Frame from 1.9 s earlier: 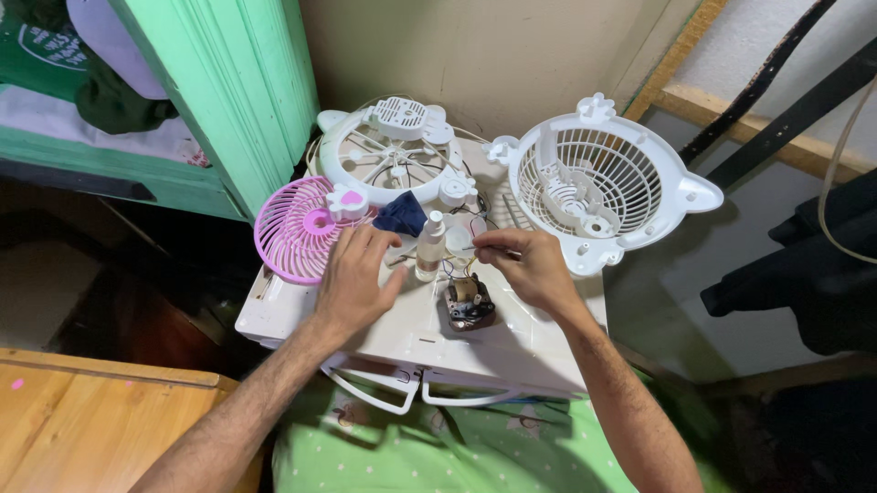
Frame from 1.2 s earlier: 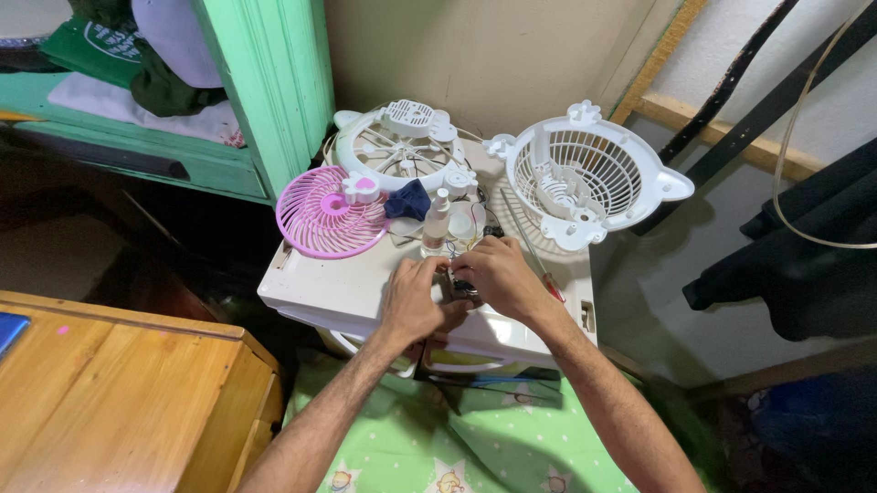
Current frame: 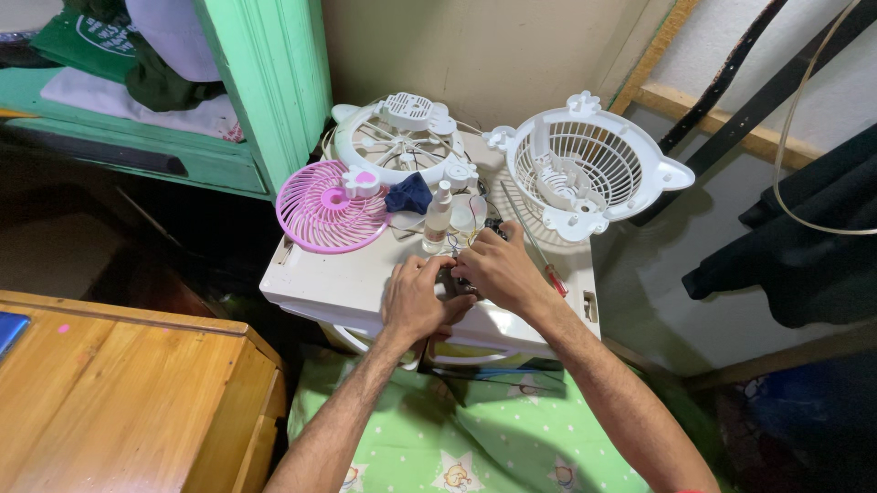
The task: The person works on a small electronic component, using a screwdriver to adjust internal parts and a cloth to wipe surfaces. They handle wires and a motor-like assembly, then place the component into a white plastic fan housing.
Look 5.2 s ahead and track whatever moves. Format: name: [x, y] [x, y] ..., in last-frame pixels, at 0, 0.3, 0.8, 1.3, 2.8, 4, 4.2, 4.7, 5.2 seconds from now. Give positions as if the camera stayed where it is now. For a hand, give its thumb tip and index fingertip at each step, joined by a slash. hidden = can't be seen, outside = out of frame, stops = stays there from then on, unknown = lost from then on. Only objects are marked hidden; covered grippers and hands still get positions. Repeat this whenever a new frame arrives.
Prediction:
small fan motor with wires: [456, 279] [457, 280] [462, 282] [458, 280] [474, 267] [467, 241] [464, 217] [458, 173] [448, 123]
long red-handled screwdriver: [540, 257] [540, 257] [540, 257] [540, 257] [540, 257] [536, 239] [546, 240] [551, 212] [514, 157]
left hand: [474, 302]/[451, 263] [474, 302]/[452, 264] [472, 303]/[452, 265] [472, 303]/[452, 265] [457, 274]/[442, 260] [464, 259]/[469, 241] [462, 237]/[466, 212] [461, 193]/[463, 171] [452, 144]/[451, 124]
right hand: [456, 274]/[468, 267] [454, 277]/[471, 270] [467, 280]/[462, 270] [452, 283]/[463, 270] [492, 275]/[489, 263] [538, 265]/[536, 254] [545, 266]/[548, 259] [563, 235]/[572, 240] [540, 189]/[535, 177]

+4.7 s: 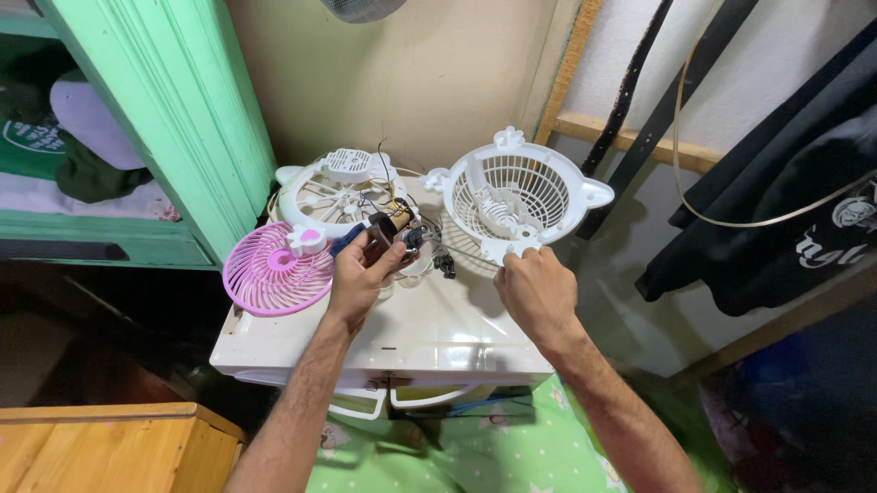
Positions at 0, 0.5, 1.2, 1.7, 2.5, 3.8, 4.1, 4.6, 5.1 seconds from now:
small fan motor with wires: [396, 227] [380, 184] [329, 174] [326, 169] [299, 170] [295, 174] [292, 174] [291, 173] [280, 175]
long red-handled screwdriver: [491, 251] [449, 204] [382, 157] [406, 166] [407, 172] [406, 174] [404, 172] [403, 170] [394, 171]
left hand: [399, 246]/[402, 224] [386, 203]/[384, 183] [343, 188]/[330, 171] [342, 184]/[329, 168] [317, 182]/[300, 173] [316, 185]/[297, 178] [316, 185]/[293, 180] [314, 184]/[293, 178] [302, 185]/[279, 181]
right hand: [505, 271]/[514, 274] [477, 231]/[472, 220] [413, 183]/[413, 177] [448, 160]/[436, 166] [466, 156]/[453, 164] [468, 154]/[455, 164] [463, 152]/[453, 161] [446, 148]/[470, 141] [458, 151]/[456, 152]

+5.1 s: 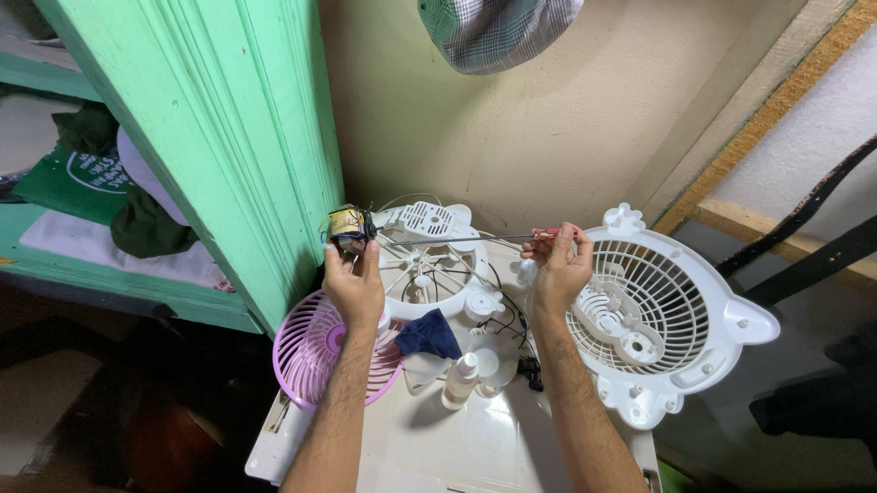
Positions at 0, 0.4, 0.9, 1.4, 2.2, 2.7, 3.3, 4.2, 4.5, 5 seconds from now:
small fan motor with wires: [351, 229] [354, 229] [357, 227] [359, 230] [364, 226] [361, 225] [365, 226] [379, 231] stops
long red-handled screwdriver: [482, 238] [485, 241] [491, 238] [491, 234] [495, 233] [496, 236] [502, 231] [509, 234] [511, 238] [503, 230]
left hand: [374, 245]/[348, 234] [378, 244]/[355, 234] [369, 244]/[357, 236] [375, 250]/[359, 234] [380, 250]/[367, 240] [380, 248]/[367, 238] [384, 248]/[365, 229] [392, 253]/[366, 225] [392, 252]/[361, 225] [388, 250]/[358, 224]
right hand: [567, 228]/[562, 226] [572, 223]/[572, 217] [573, 222]/[580, 227] [570, 228]/[587, 206] [587, 231]/[598, 203] [578, 218]/[590, 222] [592, 222]/[594, 206] [597, 222]/[602, 201] [580, 216]/[601, 221] [590, 216]/[596, 193]

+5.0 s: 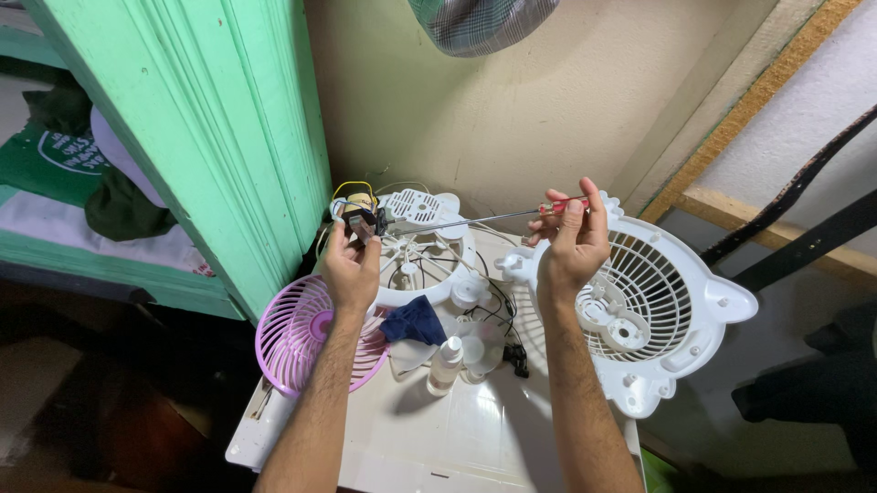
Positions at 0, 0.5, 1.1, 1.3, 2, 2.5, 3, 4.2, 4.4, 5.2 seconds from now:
left hand: [375, 239]/[344, 213] [374, 239]/[344, 216] [381, 241]/[354, 214] [380, 239]/[360, 213] [382, 240]/[363, 214] [380, 240]/[361, 211] [373, 234]/[350, 211] [381, 236]/[358, 209] [382, 237]/[367, 209] [380, 236]/[354, 207]
right hand: [577, 203]/[583, 180] [576, 192]/[567, 194] [573, 190]/[585, 193] [569, 187]/[570, 188] [569, 199]/[571, 212] [561, 211]/[562, 208] [549, 219]/[563, 218] [550, 223]/[562, 217] [550, 222]/[558, 213] [568, 216]/[566, 203]

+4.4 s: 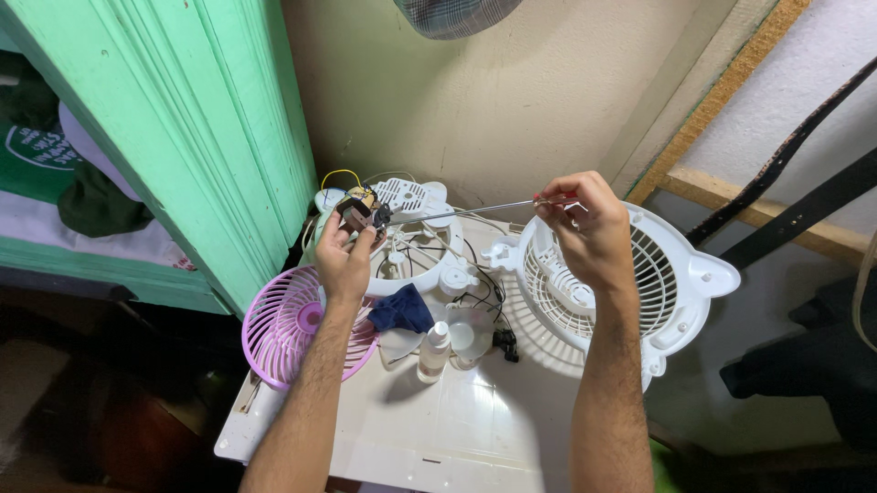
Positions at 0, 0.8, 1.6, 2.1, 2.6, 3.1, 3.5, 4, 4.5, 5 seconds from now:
left hand: [371, 227]/[355, 199] [368, 226]/[341, 198] [364, 227]/[335, 202] [372, 232]/[344, 203] [363, 224]/[329, 201] [377, 228]/[347, 198] [377, 227]/[349, 199] [379, 226]/[349, 200] [378, 226]/[342, 196] [377, 226]/[341, 199]
right hand: [536, 205]/[544, 196] [554, 199]/[552, 187] [569, 176]/[557, 210] [560, 182]/[561, 186] [570, 196]/[561, 187] [572, 175]/[574, 200] [560, 189]/[544, 175] [552, 184]/[552, 190] [558, 188]/[558, 181] [550, 193]/[553, 200]

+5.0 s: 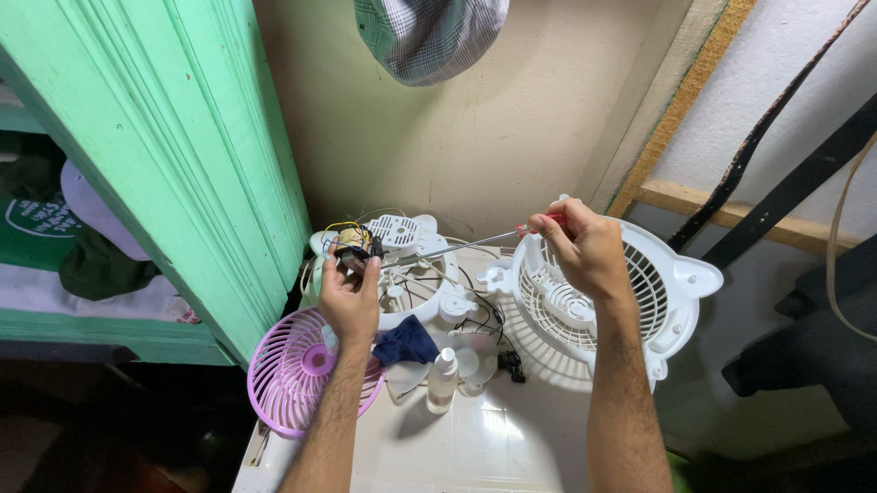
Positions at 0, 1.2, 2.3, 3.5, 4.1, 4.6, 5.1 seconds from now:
right hand: [536, 218]/[540, 223] [532, 201]/[545, 238] [545, 204]/[534, 237] [528, 217]/[528, 211] [523, 214]/[530, 212] [528, 222]/[539, 229] [513, 241]/[525, 227]

